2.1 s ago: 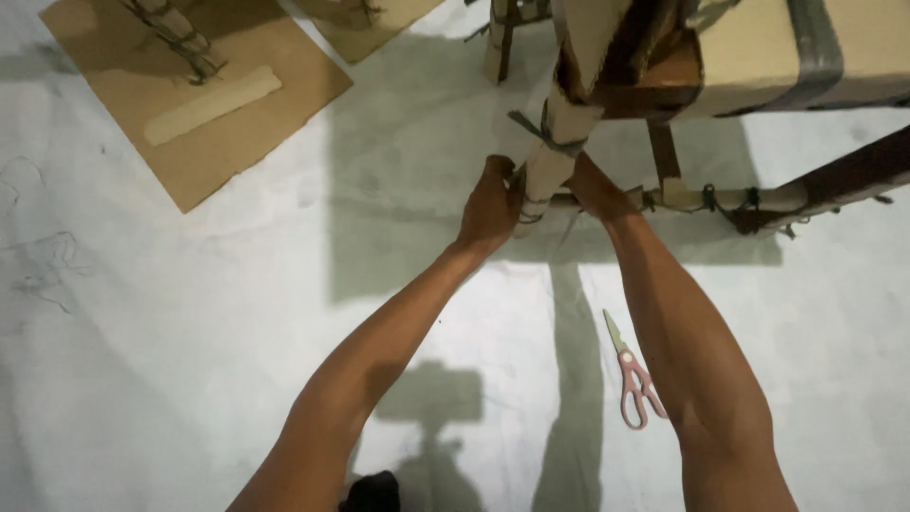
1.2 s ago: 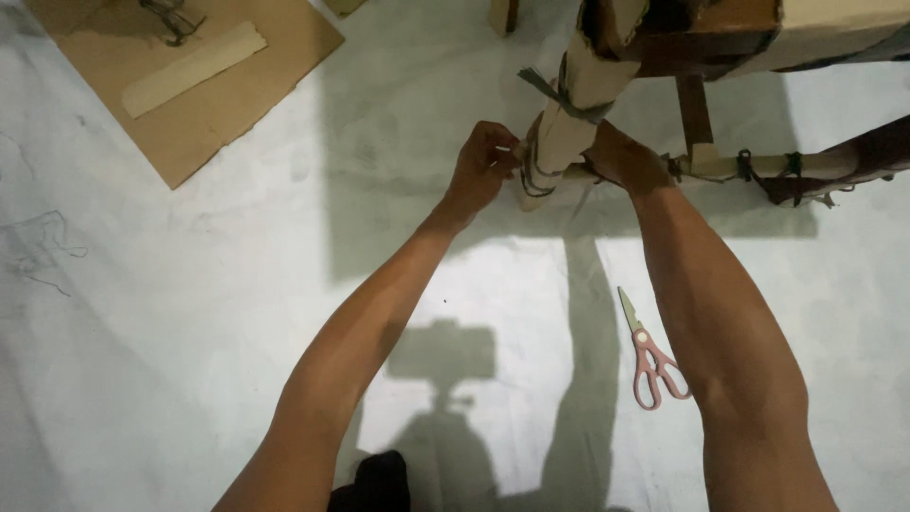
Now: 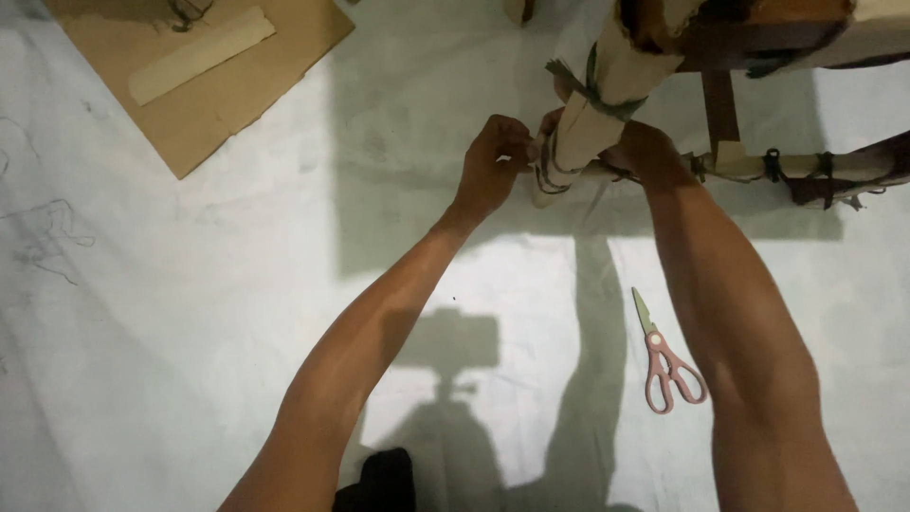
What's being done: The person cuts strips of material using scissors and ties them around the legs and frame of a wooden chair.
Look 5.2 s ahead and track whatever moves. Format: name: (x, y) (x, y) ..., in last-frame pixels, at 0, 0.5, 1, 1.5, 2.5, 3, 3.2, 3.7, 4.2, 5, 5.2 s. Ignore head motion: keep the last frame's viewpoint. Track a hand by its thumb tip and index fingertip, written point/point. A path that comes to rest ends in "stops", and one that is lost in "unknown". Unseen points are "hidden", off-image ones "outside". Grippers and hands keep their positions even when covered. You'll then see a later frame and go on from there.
pink-handled scissors: (658, 350) (658, 350) (658, 350) (658, 350) (658, 350) (665, 354) (677, 341) outside outside outside outside
left hand: (525, 150)/(525, 135) (527, 153)/(531, 143) (529, 152)/(533, 140) (520, 140)/(539, 133) (482, 209)/(474, 165) (422, 243)/(420, 199) (415, 237)/(412, 198) (452, 258)/(457, 195) unknown
right hand: (586, 144)/(585, 114) (606, 185)/(605, 162) (581, 154)/(580, 134) (568, 125)/(567, 111) (684, 373)/(710, 347) (660, 383)/(691, 360) (680, 353)/(704, 341) outside unknown

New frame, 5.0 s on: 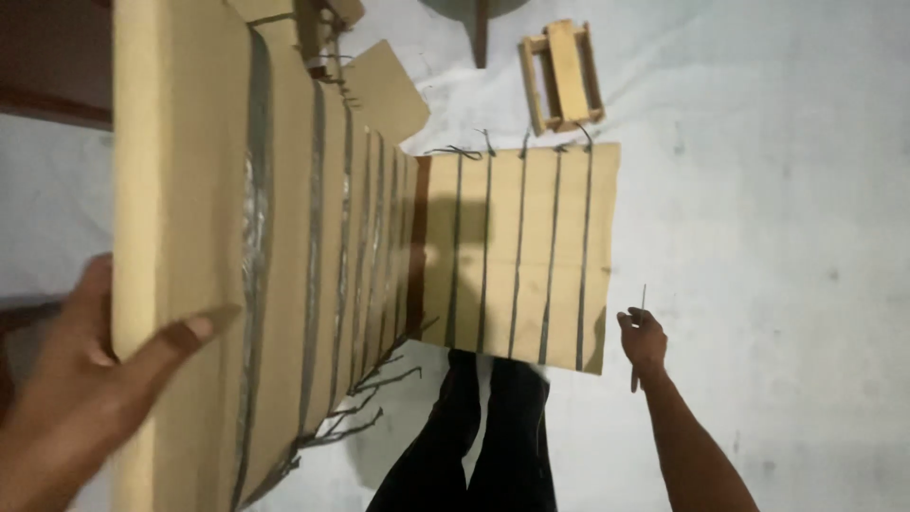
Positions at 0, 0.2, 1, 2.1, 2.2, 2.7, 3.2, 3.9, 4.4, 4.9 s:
pink-handled scissors: (638, 336) (637, 304) (614, 282) (604, 286) (599, 274) (598, 249) (604, 251) (601, 261) hidden hidden
wooden chair with cardboard-wrapped seat and backrest: (391, 256) (361, 188) (370, 228) (375, 225) (365, 227) (371, 228) (388, 238) (288, 136) (310, 188) (478, 219)
left hand: (205, 318)/(141, 276) (202, 327)/(148, 283) (206, 331)/(183, 302) (184, 347)/(149, 297) (185, 348)/(152, 304) (208, 306)/(187, 295) (233, 303)/(217, 288) (225, 316)/(208, 287) (97, 296)/(61, 280) (519, 353)/(495, 339)
right hand: (621, 313)/(631, 310) (613, 279)/(629, 278) (586, 245)/(595, 263) (587, 244)/(584, 258) (581, 233)/(578, 252) (566, 211)/(573, 230) (574, 224)/(578, 235) (584, 239)/(583, 238) (637, 382)/(630, 380) unknown

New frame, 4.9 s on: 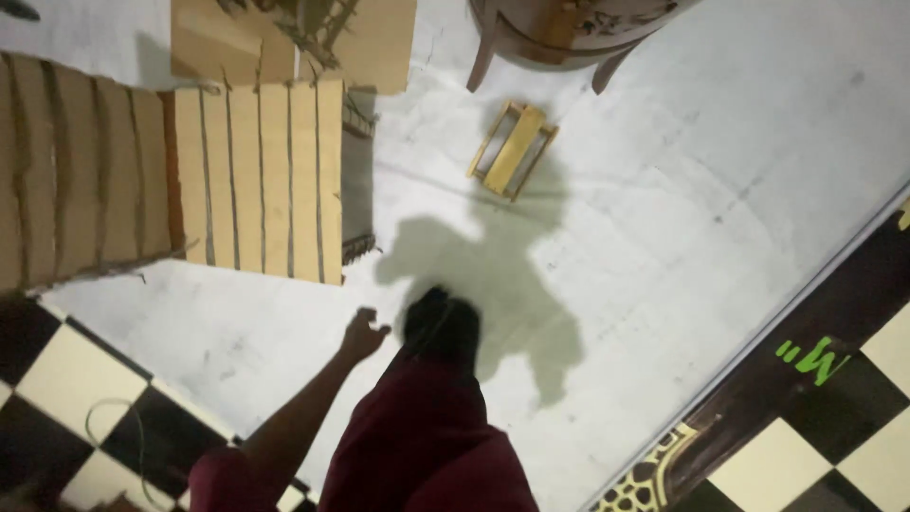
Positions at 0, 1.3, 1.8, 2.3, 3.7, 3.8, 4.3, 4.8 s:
left hand: (388, 327)/(371, 310) (550, 251)/(553, 260) (654, 134)/(653, 141) (693, 76)/(703, 79) outside outside outside outside

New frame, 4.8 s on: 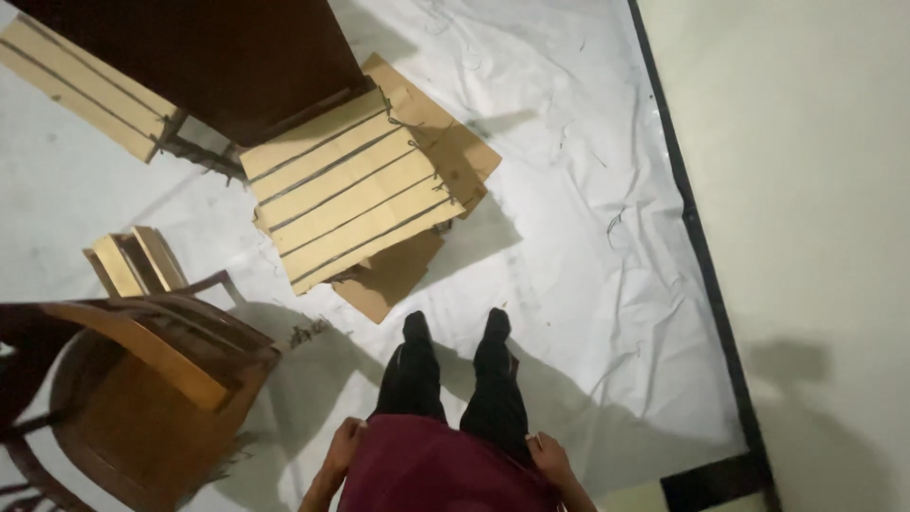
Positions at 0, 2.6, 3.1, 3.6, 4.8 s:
left hand: (369, 425)/(369, 428) (422, 153)/(384, 120) (421, 163)/(387, 130) (413, 187)/(381, 159) (400, 274)/(369, 244)

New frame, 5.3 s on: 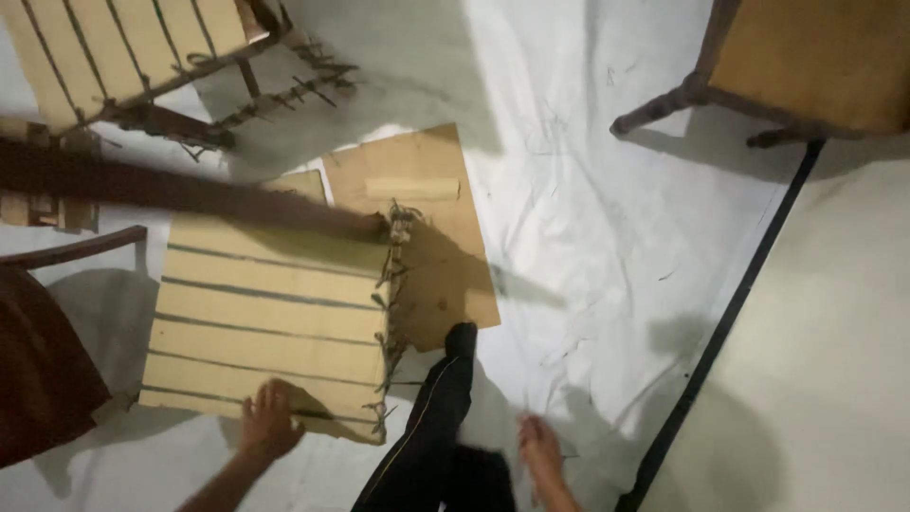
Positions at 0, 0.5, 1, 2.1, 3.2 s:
pink-handled scissors: (529, 448) (578, 323) (558, 143) (507, 56) (588, 13)
left hand: (305, 424)/(286, 386) (425, 366)/(418, 365) (498, 233)/(487, 230) (505, 34)/(526, 46) outside/(597, 10)
right hand: (525, 416)/(518, 428) (565, 283)/(559, 289) (546, 129)/(539, 127) outside outside

